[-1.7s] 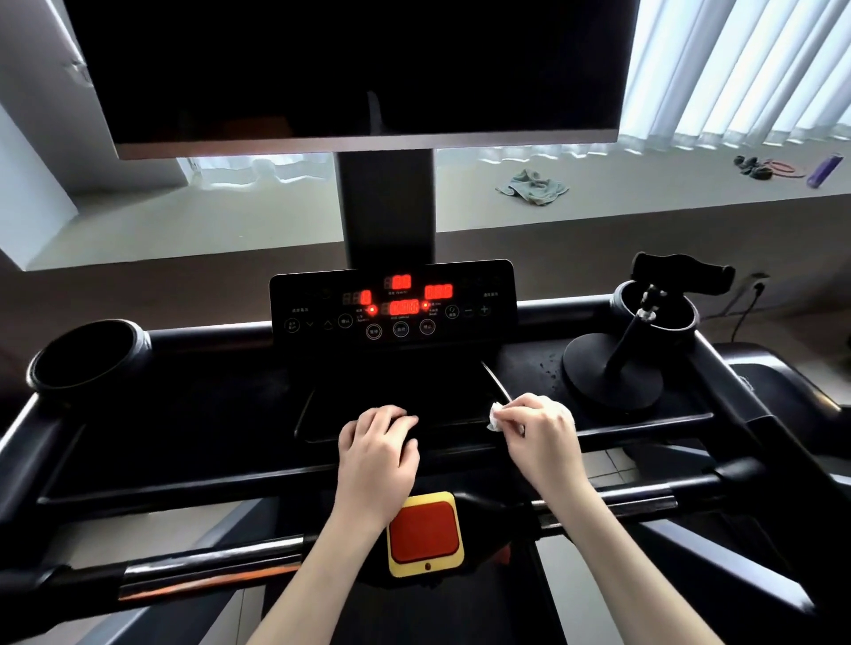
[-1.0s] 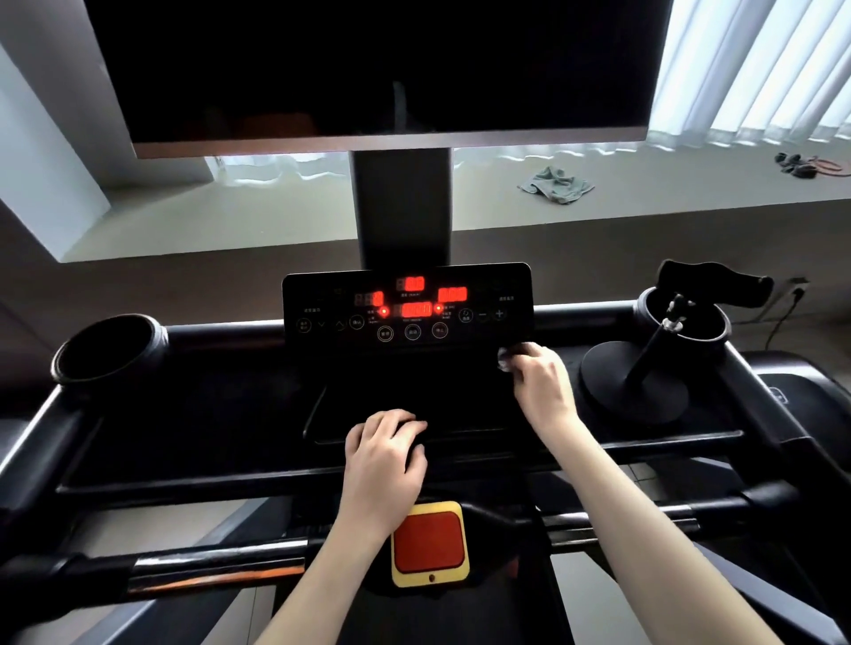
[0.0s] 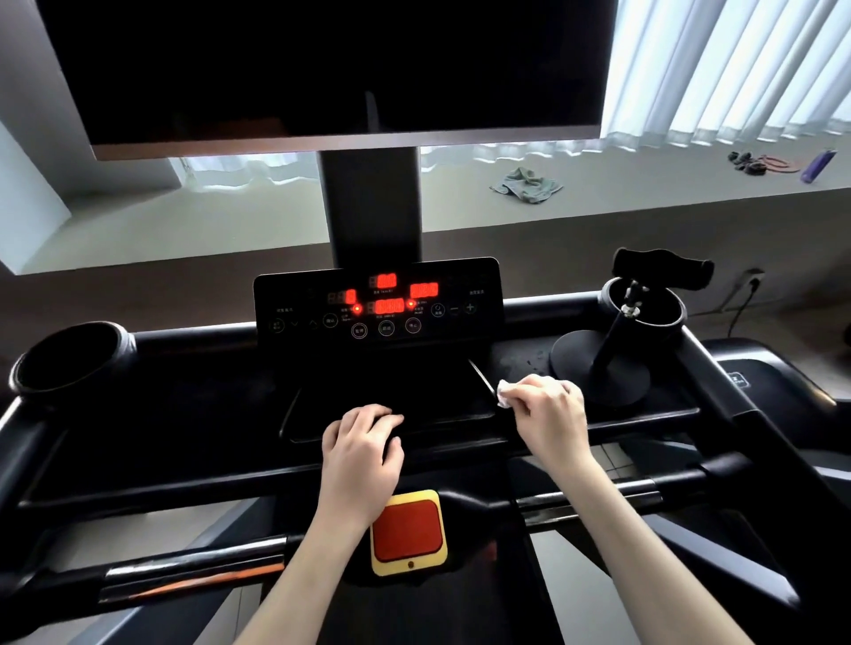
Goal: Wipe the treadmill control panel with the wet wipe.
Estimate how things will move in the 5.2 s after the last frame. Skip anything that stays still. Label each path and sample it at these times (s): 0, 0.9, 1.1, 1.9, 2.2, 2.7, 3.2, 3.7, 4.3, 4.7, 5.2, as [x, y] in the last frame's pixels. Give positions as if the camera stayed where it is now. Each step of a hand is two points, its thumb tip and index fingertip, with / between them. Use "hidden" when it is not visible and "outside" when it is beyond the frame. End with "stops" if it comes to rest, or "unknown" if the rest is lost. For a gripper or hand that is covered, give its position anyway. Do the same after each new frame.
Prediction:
crumpled white wet wipe: [504, 394] [518, 408] [499, 425] [504, 421] [505, 399] [506, 378] [512, 342] [522, 347] [517, 362] [527, 368] [539, 408]
left hand: [392, 440]/[397, 421] [404, 434]/[411, 415] [437, 419]/[443, 401] [433, 421]/[443, 405] [436, 426]/[442, 408] [439, 417]/[444, 408] [440, 416]/[443, 408] [439, 416]/[443, 408] [444, 414]/[445, 407] [472, 411]/[473, 403] [470, 413]/[472, 402]
right hand: [514, 404]/[505, 406] [519, 418]/[515, 423] [504, 426]/[499, 438] [510, 430]/[503, 436] [508, 407]/[504, 411] [514, 386]/[509, 392] [520, 350]/[515, 359] [533, 348]/[526, 357] [525, 364]/[520, 375] [536, 372]/[531, 381] [552, 420]/[546, 424]

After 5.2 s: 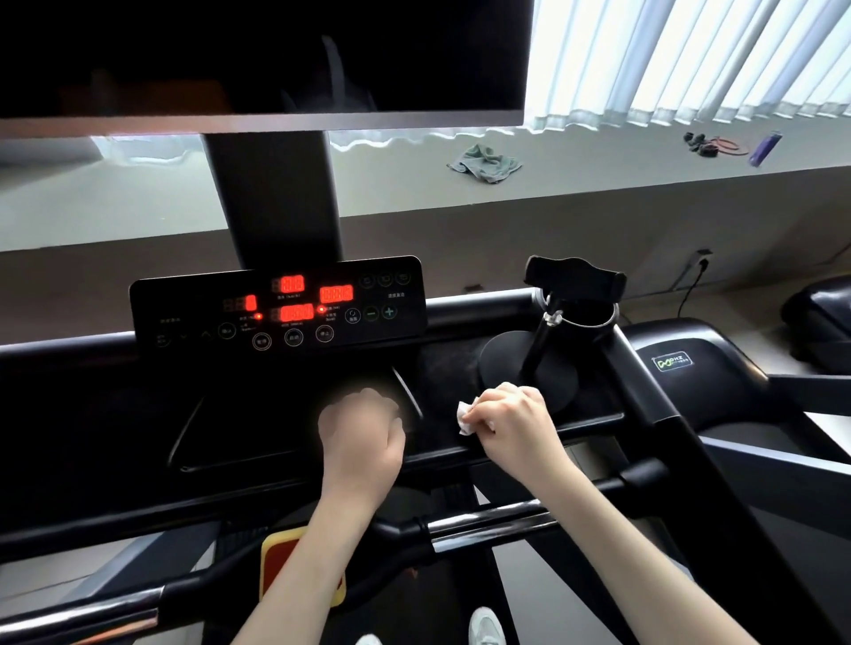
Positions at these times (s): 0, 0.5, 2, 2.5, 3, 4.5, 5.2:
crumpled white wet wipe: [464, 418] [498, 425] hidden [478, 366] [480, 381] [531, 396] [546, 357]
left hand: [391, 425]/[393, 414] [394, 425]/[395, 409] [394, 426]/[395, 410] [395, 427]/[395, 410] [394, 425]/[395, 410] [415, 418]/[413, 404] [416, 417]/[413, 406]
right hand: [478, 428]/[470, 435] [519, 454]/[500, 449] [482, 375]/[479, 378] [493, 406]/[489, 391] [498, 387]/[488, 398] [540, 401]/[535, 403] [558, 372]/[538, 370]

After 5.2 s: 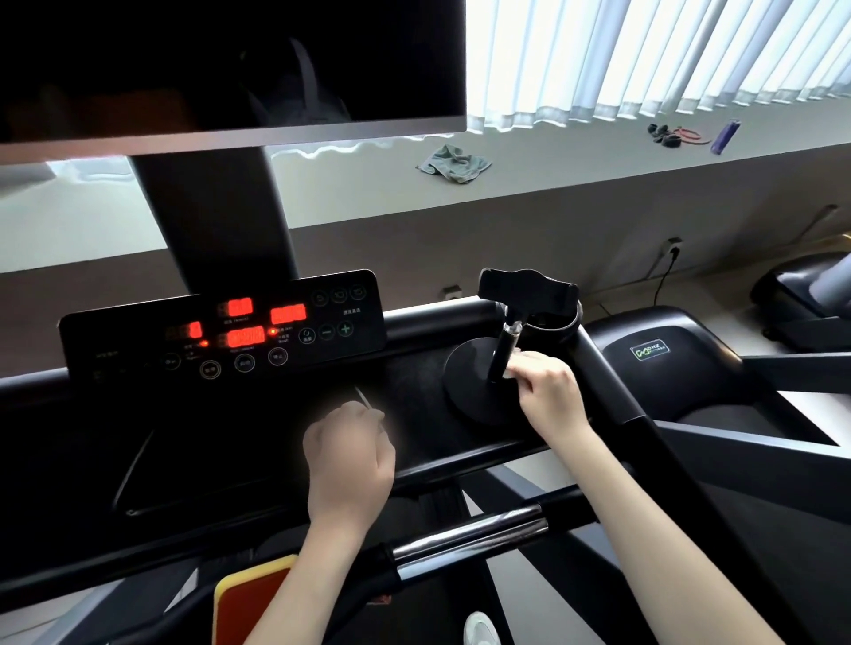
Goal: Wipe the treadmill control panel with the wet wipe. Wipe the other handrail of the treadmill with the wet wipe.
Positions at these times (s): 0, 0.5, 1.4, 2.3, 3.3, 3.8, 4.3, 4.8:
crumpled white wet wipe: [511, 363] [480, 353] [523, 376] [547, 378] [540, 416] [538, 424] [492, 439] [451, 445]
right hand: [523, 378]/[503, 377] [484, 358]/[479, 347] [535, 386]/[523, 383] [555, 391]/[550, 393] [545, 425]/[539, 429] [546, 435]/[542, 431] [504, 442]/[498, 445] [460, 453]/[452, 456]

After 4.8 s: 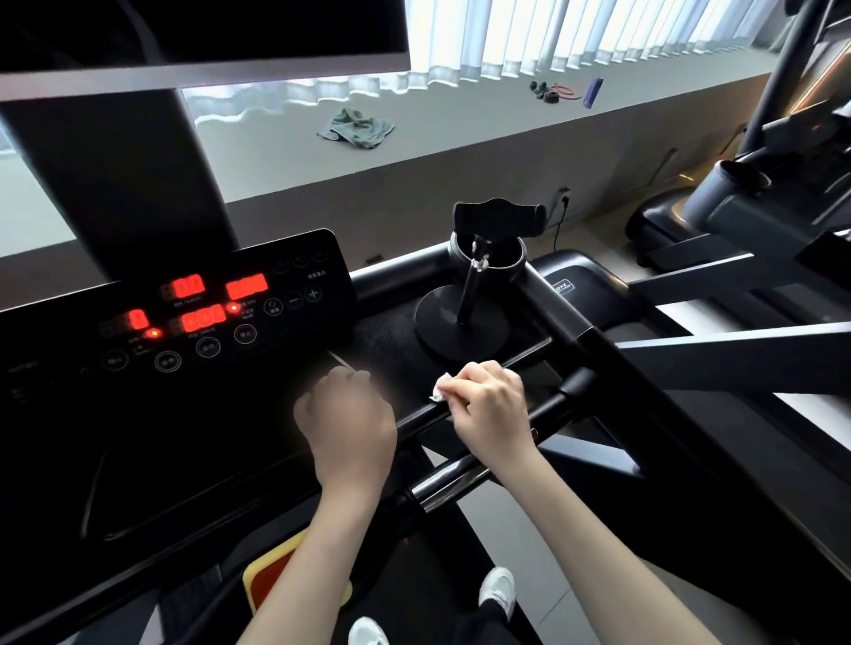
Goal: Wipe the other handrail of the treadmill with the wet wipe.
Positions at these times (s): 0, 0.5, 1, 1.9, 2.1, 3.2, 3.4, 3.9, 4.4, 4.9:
crumpled white wet wipe: [440, 388] [471, 378] [545, 359] [561, 387] [575, 383] [566, 382] [571, 385] [529, 411] [548, 404] [554, 415]
left hand: [369, 402]/[361, 380] [368, 408]/[359, 386] [454, 403]/[448, 385] [463, 427]/[467, 397] stops
right hand: [450, 393]/[443, 399] [481, 385]/[475, 390] [558, 368]/[553, 366] [577, 397]/[571, 399] [588, 402]/[582, 395] [579, 402]/[570, 397] [585, 403]/[577, 396] [543, 417]/[536, 420] [560, 422]/[550, 418] [558, 423]/[550, 419]

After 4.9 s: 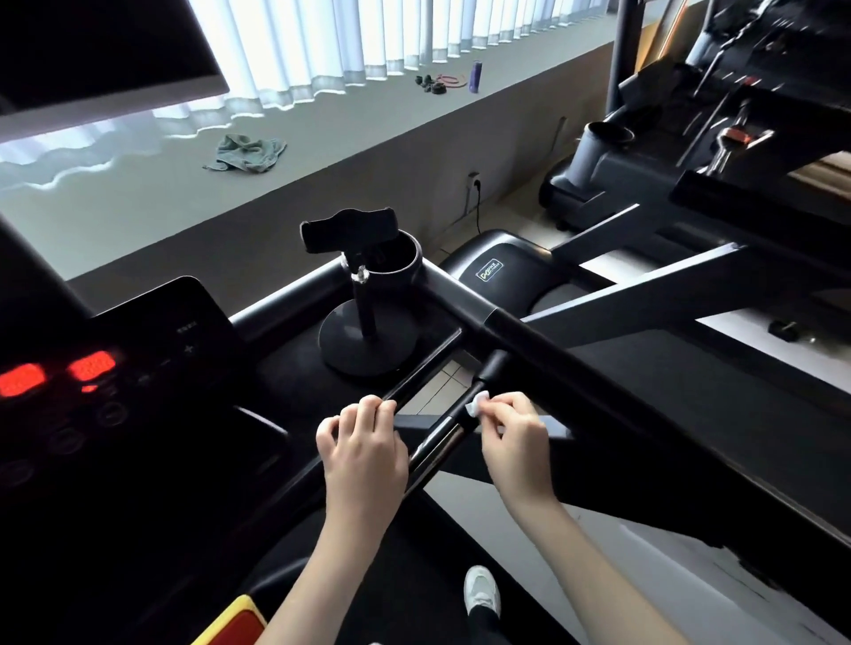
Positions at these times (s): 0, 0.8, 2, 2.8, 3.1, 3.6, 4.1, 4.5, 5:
crumpled white wet wipe: [476, 404] [461, 396] [449, 429] [409, 455] [419, 449] [412, 479] [406, 470] [374, 500] [366, 492]
left hand: [388, 442]/[386, 408] [383, 459]/[379, 420] [370, 454]/[368, 425] [338, 476]/[334, 446] [337, 476]/[334, 447] [331, 473]/[332, 445] [325, 479]/[325, 457] [306, 513]/[302, 483] [214, 549]/[211, 496]
right hand: [481, 412]/[473, 410] [474, 401]/[461, 406] [458, 439]/[452, 433] [425, 453]/[411, 459] [432, 449]/[416, 450] [423, 476]/[410, 474] [418, 468]/[403, 465] [382, 496]/[374, 496] [374, 493]/[366, 489]

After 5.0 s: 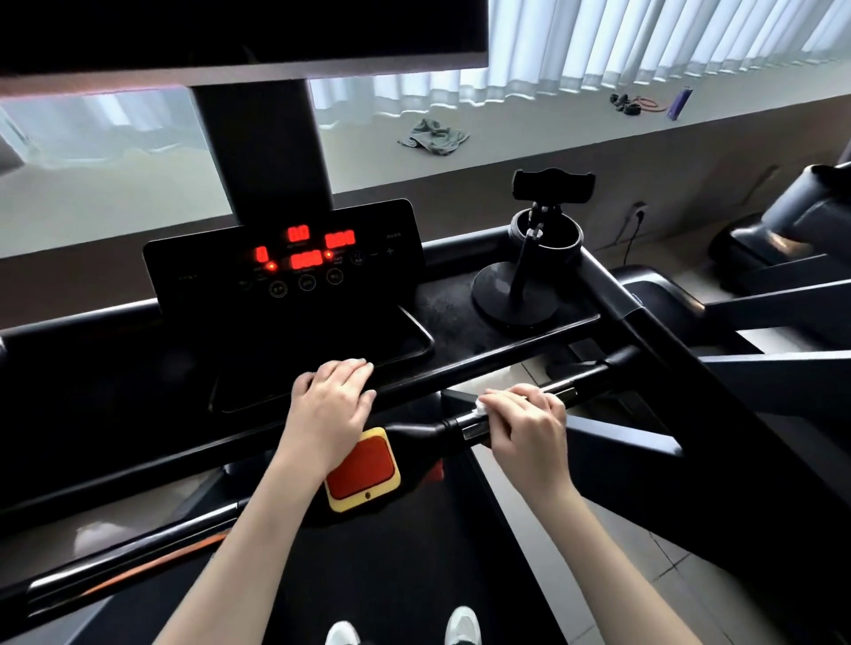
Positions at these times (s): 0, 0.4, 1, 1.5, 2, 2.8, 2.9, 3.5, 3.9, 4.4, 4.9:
crumpled white wet wipe: [481, 404] [469, 407] [462, 426] [421, 421] [401, 428] [405, 447] [411, 450] [403, 428] [395, 421] [390, 472] [383, 437]
left hand: [371, 389]/[371, 360] [365, 389]/[367, 364] [364, 388]/[366, 366] [364, 386]/[366, 365] [364, 387]/[367, 368] [360, 386]/[364, 367] [359, 386]/[364, 368] [352, 396]/[357, 379] [321, 412]/[330, 392] [320, 416]/[329, 394] [317, 421]/[325, 396]
right hand: [489, 406]/[480, 404] [475, 410]/[468, 409] [471, 430]/[464, 419] [427, 421]/[422, 424] [409, 431]/[401, 433] [412, 452]/[404, 449] [421, 454]/[415, 449] [410, 430]/[404, 430] [399, 420]/[396, 419] [394, 484]/[392, 462] [384, 444]/[382, 432]

